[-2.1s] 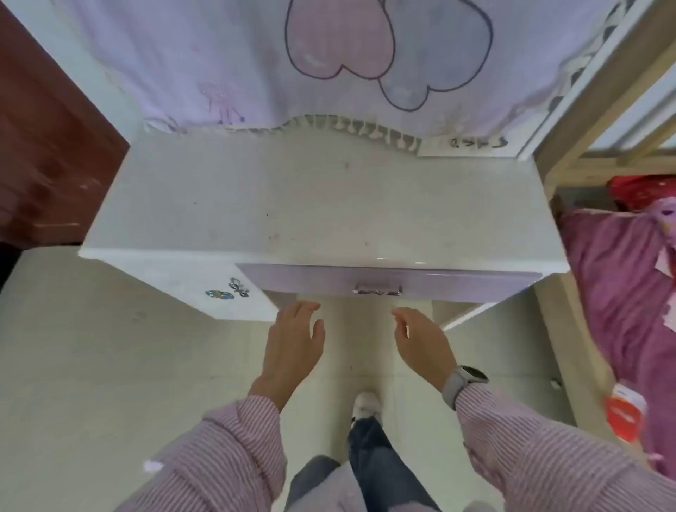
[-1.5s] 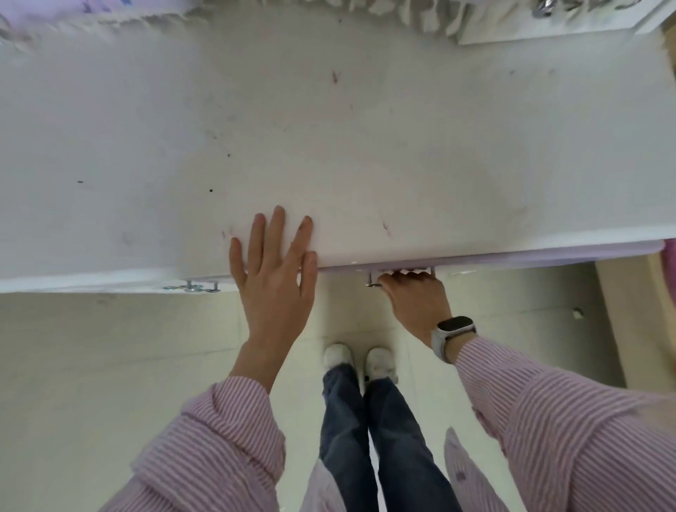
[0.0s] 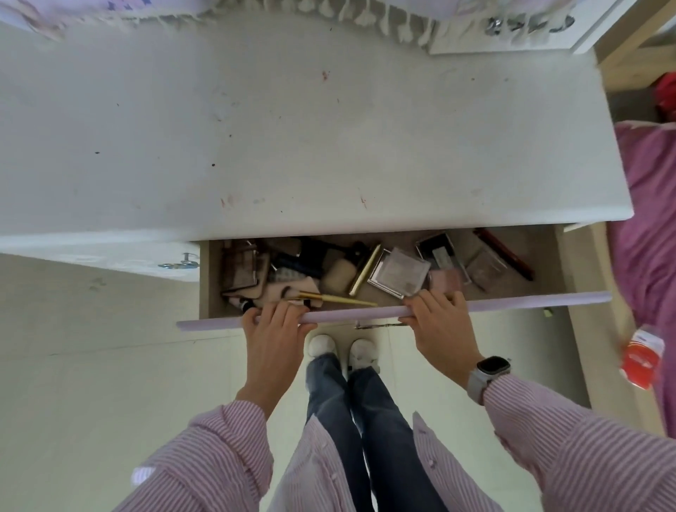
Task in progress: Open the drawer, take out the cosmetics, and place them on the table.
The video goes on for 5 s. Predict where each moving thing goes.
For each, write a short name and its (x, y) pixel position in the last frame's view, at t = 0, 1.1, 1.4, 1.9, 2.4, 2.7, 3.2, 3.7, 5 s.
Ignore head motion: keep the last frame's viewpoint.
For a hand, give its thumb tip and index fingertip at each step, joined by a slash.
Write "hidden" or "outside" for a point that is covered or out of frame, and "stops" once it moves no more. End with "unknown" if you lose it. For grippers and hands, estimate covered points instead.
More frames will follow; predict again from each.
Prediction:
lilac-fronted drawer: (393, 283) (382, 291) stops
beige foundation bottle with black cap: (343, 271) (343, 271) (355, 268) (367, 286) (291, 229) (141, 144) (59, 38) (45, 6) (77, 36)
silver square compact: (393, 270) (378, 288) (395, 287) (413, 271) (373, 201) (277, 139) (137, 55) (127, 44) (124, 33)
clear pale eyeshadow palette: (402, 273) (388, 287) (406, 290) (424, 281) (409, 210) (305, 151) (164, 68) (179, 32) (177, 29)
left hand: (309, 317)/(297, 315) (338, 289)/(330, 257) (355, 281)/(343, 257) (362, 305)/(352, 286) (298, 224)/(292, 219) (148, 126)/(151, 126) (95, 70)/(64, 39) (127, 75)/(117, 50) (246, 275)/(255, 260)
right hand: (404, 318)/(411, 310) (383, 296)/(394, 264) (402, 293)/(410, 274) (418, 290)/(415, 268) (395, 220)/(397, 196) (294, 132)/(304, 137) (152, 43)/(176, 58) (190, 9)/(190, 32) (314, 260)/(303, 253)

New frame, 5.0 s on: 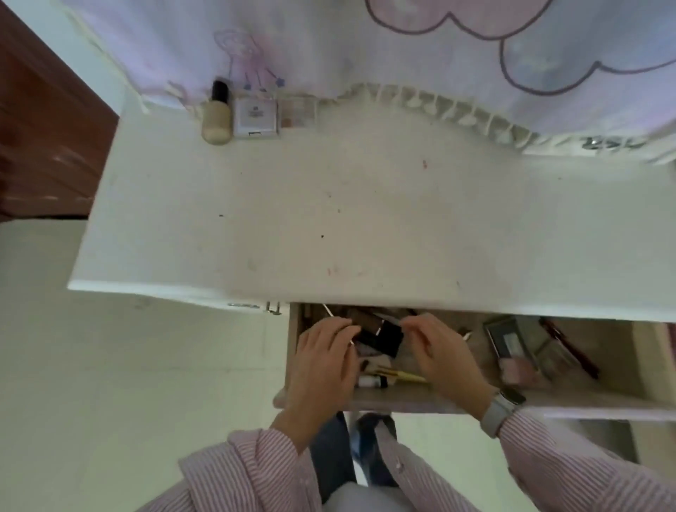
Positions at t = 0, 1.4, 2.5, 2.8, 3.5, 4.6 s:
tan contour palette: hidden hidden (332, 154) (340, 158) (362, 137) (350, 132)
nine-pan brown eyeshadow palette: hidden hidden (325, 154) (330, 163) (352, 124) (457, 149)
brown rectangular bottle with black cap: (375, 327) (382, 344) (390, 155) (392, 148) (414, 137) (399, 127)
navy cosmetic tube: (372, 342) (391, 366) (380, 171) (384, 163) (399, 151) (381, 132)
left hand: (353, 347)/(357, 330) (335, 366)/(340, 331) (344, 174)/(343, 140) (332, 193)/(327, 161) (366, 139)/(342, 107) (405, 201)/(396, 153)
right hand: (409, 335)/(398, 326) (401, 379)/(399, 341) (384, 183)/(411, 175) (389, 184)/(411, 148) (396, 170)/(417, 139) (474, 157)/(470, 151)

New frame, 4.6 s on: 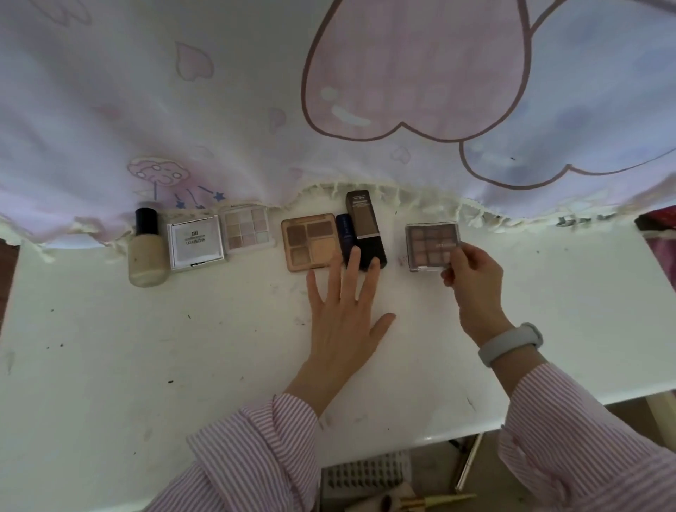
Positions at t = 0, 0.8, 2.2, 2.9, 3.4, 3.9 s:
nine-pan brown eyeshadow palette: (433, 246) (407, 239) stops
slim gold tube: (468, 462) (468, 462) (471, 466) (258, 400) (180, 317) (185, 304)
dark rectangular case with label: hidden hidden (536, 465) (379, 394) (225, 330) (221, 316)
small pink blush compact: hidden hidden hidden (394, 387) (250, 323) (267, 302)
left hand: (390, 312)/(369, 261) (472, 464)/(469, 438) (469, 483)/(457, 476) (268, 444)/(253, 434) (171, 346)/(164, 343) (231, 345)/(200, 320)
right hand: (453, 251)/(445, 242) (513, 444)/(492, 434) (544, 461)/(533, 445) (380, 393)/(395, 396) (237, 317)/(255, 320) (275, 293)/(271, 286)

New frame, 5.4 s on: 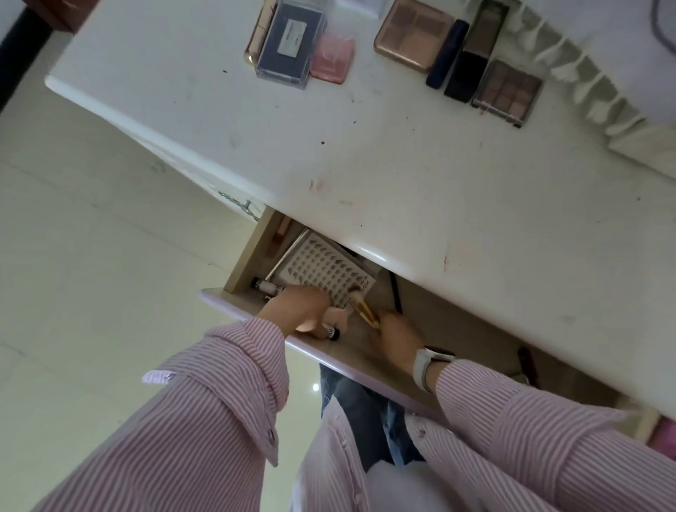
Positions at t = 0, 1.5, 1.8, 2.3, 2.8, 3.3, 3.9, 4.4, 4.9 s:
peach squeeze tube: (330, 318) (374, 70) (379, 69) (365, 89) stops
small white tube with black ends: (327, 331) (396, 96) stops
yellow makeup brushes: (368, 312) (405, 133) (400, 128) (403, 128) (419, 141) (410, 133) stops
thin black makeup pencil: (395, 292) (395, 292) (395, 292) (395, 292) (395, 292) (395, 292) (395, 292) (401, 305) (386, 295)
small clear square palette with rosy shades: hidden hidden hidden hidden (506, 394) (506, 394) (506, 394) (494, 391) (478, 393)
red and black makeup pencils: (527, 364) hidden hidden hidden hidden hidden (524, 364) (498, 363) (466, 363)
left hand: (327, 329)/(321, 313) (366, 122)/(367, 84) (357, 116)/(366, 66) (367, 138)/(372, 95) (374, 187)/(380, 149) (382, 252)/(383, 229) (432, 362)/(429, 340) (431, 357)/(425, 340) (386, 320)/(376, 316)
right hand: (374, 325)/(374, 329) (399, 126)/(416, 92) (394, 126)/(413, 79) (407, 146)/(415, 107) (411, 184)/(414, 141) (471, 251)/(455, 226) (503, 399)/(532, 363) (483, 391)/(503, 371) (488, 388)/(478, 372)

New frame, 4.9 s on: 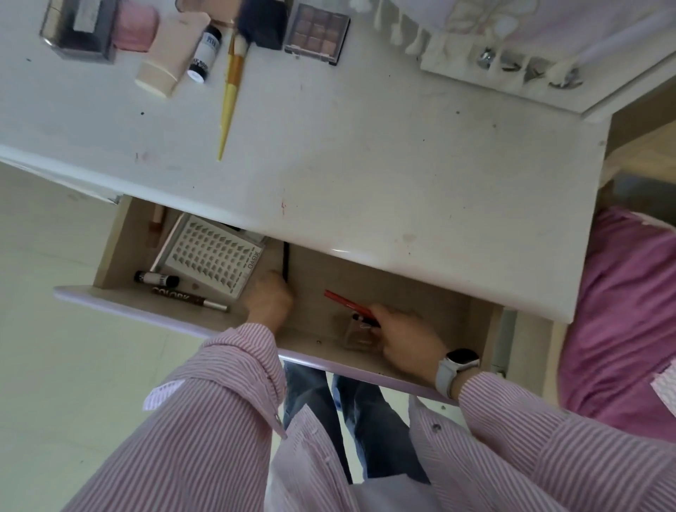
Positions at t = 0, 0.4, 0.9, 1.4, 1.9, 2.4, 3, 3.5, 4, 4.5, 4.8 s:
thin black makeup pencil: (285, 264) (273, 276) (264, 117) (263, 72) (264, 96) stops
small clear square palette with rosy shades: (362, 333) (308, 287) (309, 133) (294, 108) (290, 102) stops
red and black makeup pencils: (359, 309) (333, 252) (343, 145) (346, 121) (341, 137) (322, 114) stops
false eyelash tray: (213, 255) (213, 255) (213, 255) (213, 255) (213, 255) (213, 255) (213, 255) (216, 253) (208, 251) (202, 267) (183, 236)
left hand: (281, 286)/(275, 286) (247, 288)/(248, 304) (243, 127)/(242, 145) (290, 129)/(283, 106) (278, 129)/(284, 101) (278, 131)/(281, 97) (160, 288)/(160, 274) (141, 288)/(155, 291) (134, 294)/(150, 290) (141, 287)/(144, 282) (176, 262)/(159, 228)
right hand: (376, 326)/(366, 314) (322, 280)/(313, 273) (327, 126)/(323, 134) (335, 108)/(338, 107) (333, 145)/(335, 99) (325, 112)/(326, 85) (230, 282)/(225, 265) (225, 261)/(281, 258) (225, 269)/(236, 269) (230, 273)/(231, 268) (208, 232)/(219, 229)

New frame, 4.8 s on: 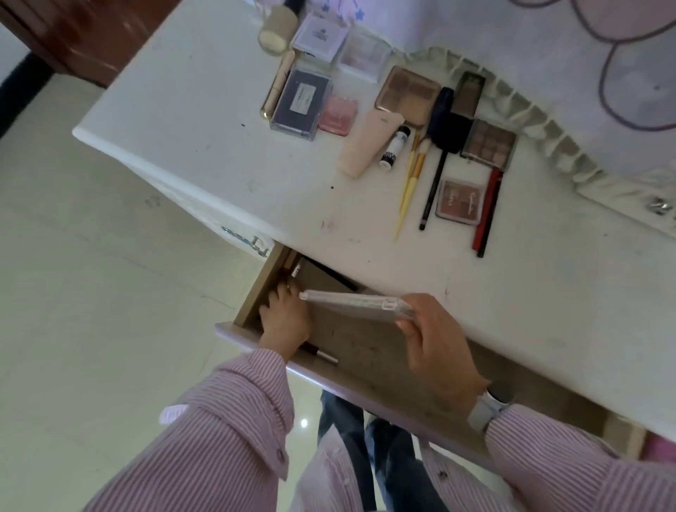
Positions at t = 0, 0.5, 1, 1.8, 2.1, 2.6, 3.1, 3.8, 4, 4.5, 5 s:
lilac-fronted drawer: (412, 369) (412, 369) (412, 369) (412, 369) (412, 369) (412, 369) (412, 369) (416, 351) (412, 352) (412, 357) (412, 357)
false eyelash tray: (357, 305) (368, 295) (393, 300) (547, 235) (547, 224) (552, 221) stops
silver pencil and peach makeup stick: (295, 269) (306, 275) (317, 302) (505, 260) (532, 279) (548, 265) (539, 263) stops
small whitish cosmetic case: hidden hidden hidden hidden hidden hidden hidden (375, 295) (365, 316) (359, 320) (357, 335)
white rounded cosmetic container: hidden hidden hidden hidden hidden hidden hidden (397, 282) (397, 282) (392, 290) (378, 294)
left hand: (303, 310)/(290, 275) (291, 296)/(286, 280) (304, 313)/(293, 316) (502, 276)/(488, 279) (500, 279)/(506, 268) (526, 276)/(529, 260) (422, 327)/(428, 311) (303, 344)/(300, 343) (303, 343)/(300, 343) (303, 343)/(302, 339) (320, 287)/(316, 247)
right hand: (396, 313)/(393, 306) (400, 302)/(399, 291) (428, 294)/(423, 283) (605, 245)/(600, 236) (619, 259)/(618, 233) (568, 292)/(568, 274) (504, 354)/(493, 336) (359, 329)/(367, 294) (360, 324)/(364, 297) (346, 335)/(352, 293) (352, 344)/(354, 310)

